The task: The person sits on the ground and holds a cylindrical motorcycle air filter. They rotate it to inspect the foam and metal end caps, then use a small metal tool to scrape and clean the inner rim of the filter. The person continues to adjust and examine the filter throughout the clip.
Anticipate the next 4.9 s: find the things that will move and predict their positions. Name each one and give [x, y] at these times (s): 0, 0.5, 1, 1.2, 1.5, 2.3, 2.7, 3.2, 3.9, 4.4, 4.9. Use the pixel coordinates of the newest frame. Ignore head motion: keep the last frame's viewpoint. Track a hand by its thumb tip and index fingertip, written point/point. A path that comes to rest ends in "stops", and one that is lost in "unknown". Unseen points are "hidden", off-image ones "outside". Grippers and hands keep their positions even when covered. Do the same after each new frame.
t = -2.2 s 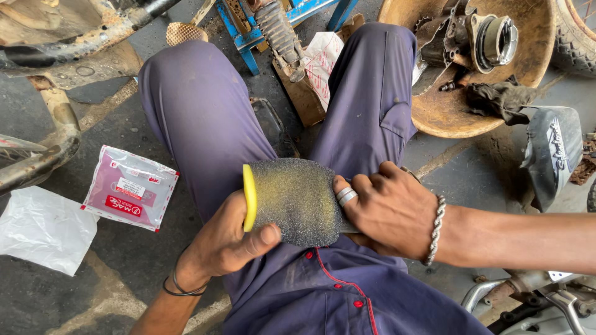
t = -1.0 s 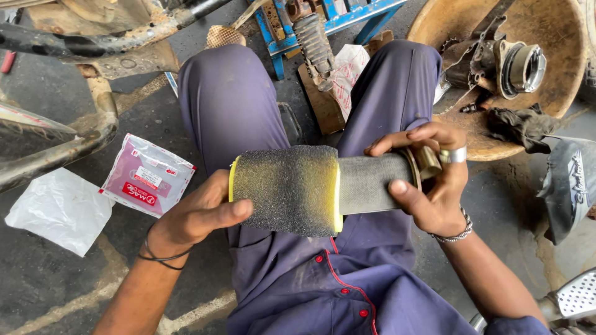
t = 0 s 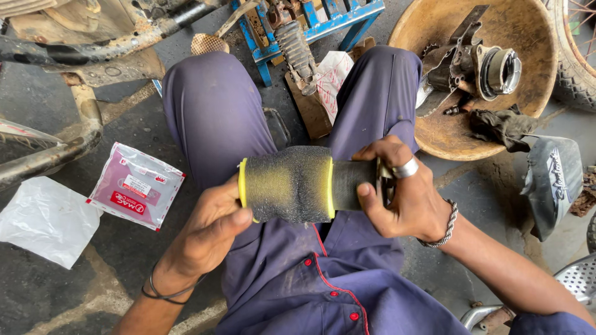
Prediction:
cylindrical foam air filter with yellow rim: [305, 184] [312, 180] [313, 147] [310, 144] [304, 149] [305, 197] [291, 183] [297, 159] [299, 153] [303, 178] [311, 190]
left hand: [244, 216]/[279, 176] [235, 184]/[261, 191] [284, 201]/[278, 168] [286, 191]/[278, 158] [255, 174]/[259, 135] [258, 211]/[270, 207] [270, 226]/[241, 171] [275, 246]/[225, 161] [280, 234]/[207, 123] [266, 213]/[219, 106] [243, 234]/[221, 111]
right hand: [364, 182]/[372, 150] [386, 164]/[404, 135] [382, 125]/[394, 100] [381, 126]/[393, 108] [367, 137]/[374, 112] [361, 166]/[336, 164] [359, 176]/[328, 167] [366, 158]/[342, 151] [346, 159]/[359, 132] [351, 184]/[351, 147] [376, 187]/[350, 146]

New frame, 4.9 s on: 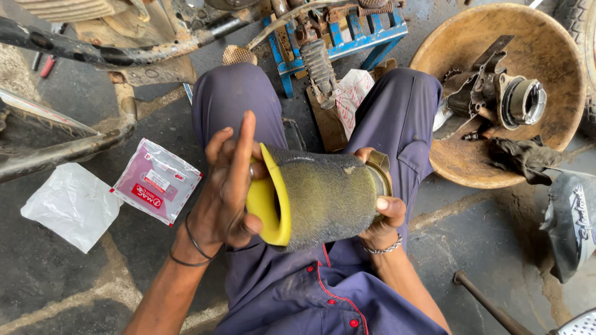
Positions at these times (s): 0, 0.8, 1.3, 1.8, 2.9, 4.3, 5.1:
cylindrical foam air filter with yellow rim: [319, 195] [318, 166] [327, 170] [316, 182] [345, 138] [313, 164] [325, 149]
left hand: [251, 227]/[244, 116] [293, 297]/[272, 170] [306, 272]/[274, 129] [259, 223]/[226, 92] [343, 265]/[278, 142] [228, 128]/[228, 86] [319, 207]/[220, 106]
right hand: [382, 200]/[361, 160] [368, 170]/[365, 142] [376, 173]/[363, 146] [359, 190]/[354, 153] [416, 135]/[387, 116] [376, 150]/[348, 130] [387, 129]/[367, 129]

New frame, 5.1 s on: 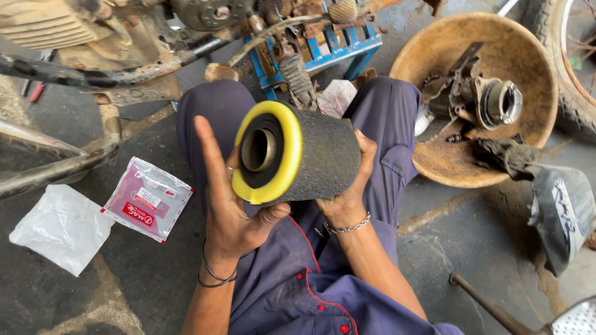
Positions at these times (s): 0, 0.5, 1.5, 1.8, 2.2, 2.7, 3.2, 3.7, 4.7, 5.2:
cylindrical foam air filter with yellow rim: [298, 154] [332, 133] [313, 179] [314, 183] [426, 136] [367, 164] [298, 160] [295, 169] [320, 178] [325, 185]
left hand: [286, 208]/[193, 119] [298, 182]/[210, 126] [249, 186]/[197, 102] [255, 193]/[218, 113] [284, 218]/[252, 167] [367, 203]/[338, 111] [230, 137]/[258, 106] [229, 143]/[264, 109] [221, 186]/[256, 136] [274, 223]/[276, 161]
right hand: [360, 134]/[341, 135] [396, 139]/[376, 119] [359, 152]/[334, 139] [365, 149]/[334, 139] [377, 126]/[362, 117] [394, 127]/[360, 119] [397, 162]/[343, 131] [348, 168]/[337, 147] [372, 136]/[353, 127] [368, 138]/[348, 134]

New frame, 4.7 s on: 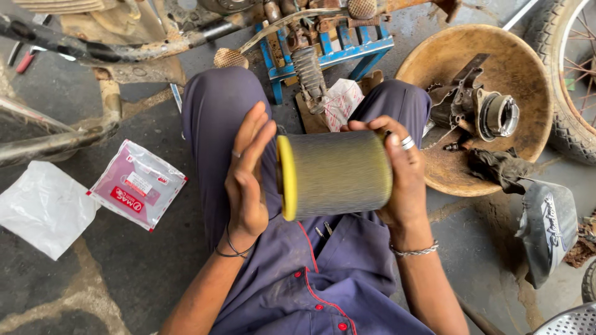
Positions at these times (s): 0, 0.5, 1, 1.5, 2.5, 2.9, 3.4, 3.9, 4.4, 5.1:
cylindrical foam air filter with yellow rim: [333, 174] [341, 181] [344, 181] [342, 181] [359, 179] [357, 172] [353, 182] [329, 161] [345, 144] [326, 186]
left hand: [238, 173]/[274, 125] [291, 216]/[295, 153] [328, 196]/[311, 145] [315, 203]/[317, 164] [348, 228]/[333, 140] [288, 192]/[313, 118] [320, 184]/[330, 130] [270, 191]/[327, 141] [318, 157]/[345, 135] [288, 220]/[286, 130]
right hand: [392, 135]/[372, 125] [385, 138]/[364, 131] [390, 147]/[372, 138] [392, 138]/[372, 129] [398, 143]/[380, 126] [426, 139]/[405, 125] [419, 155]/[402, 136] [382, 214]/[383, 186] [390, 214]/[406, 173] [427, 229]/[366, 130]

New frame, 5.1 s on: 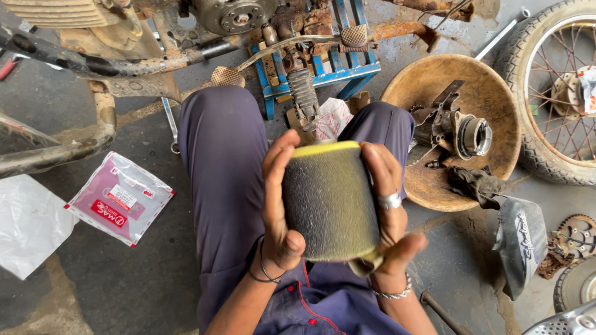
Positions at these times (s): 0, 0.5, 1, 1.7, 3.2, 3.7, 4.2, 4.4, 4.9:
cylindrical foam air filter with yellow rim: [330, 203] [327, 218] [385, 170] [389, 161] [377, 164] [378, 173] [381, 179] [382, 179] [391, 187]
left hand: [295, 236]/[290, 150] [291, 257]/[294, 149] [373, 211]/[360, 125] [376, 191]/[370, 124] [391, 186]/[369, 118] [405, 194]/[374, 128] [409, 191]/[381, 142] [406, 195]/[384, 141] [397, 215]/[398, 149]
right hand: [425, 244]/[363, 151] [381, 295]/[357, 244] [396, 204]/[426, 148] [399, 193]/[426, 142] [404, 172]/[416, 155] [426, 172]/[412, 160] [405, 165]/[407, 159] [406, 171]/[407, 161] [412, 185]/[415, 153]

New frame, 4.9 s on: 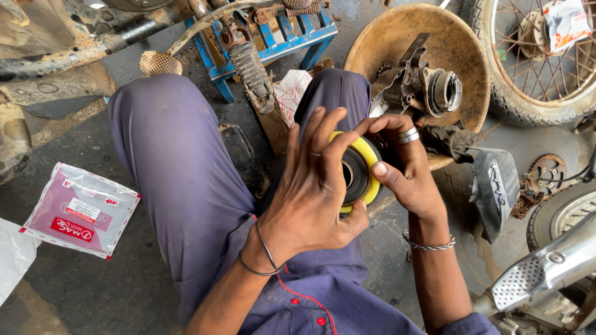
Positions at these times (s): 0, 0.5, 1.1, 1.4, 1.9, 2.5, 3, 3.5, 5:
cylindrical foam air filter with yellow rim: [350, 171] [343, 165] [350, 178] [348, 178] [347, 179] [349, 180] [354, 184] [348, 181] [350, 193]
left hand: [360, 200]/[348, 131] [366, 185]/[329, 116] [364, 205]/[332, 132] [361, 203]/[333, 135] [357, 199]/[335, 138] [360, 205]/[344, 149] [340, 214]/[356, 138] [348, 207]/[342, 134] [357, 211]/[356, 161]
right hand: [372, 166]/[374, 127] [369, 165]/[374, 139] [360, 178]/[358, 149] [360, 168]/[367, 150] [361, 170]/[373, 155] [357, 173]/[366, 146] [367, 192]/[371, 148] [369, 182]/[373, 161] [375, 177]/[364, 159]

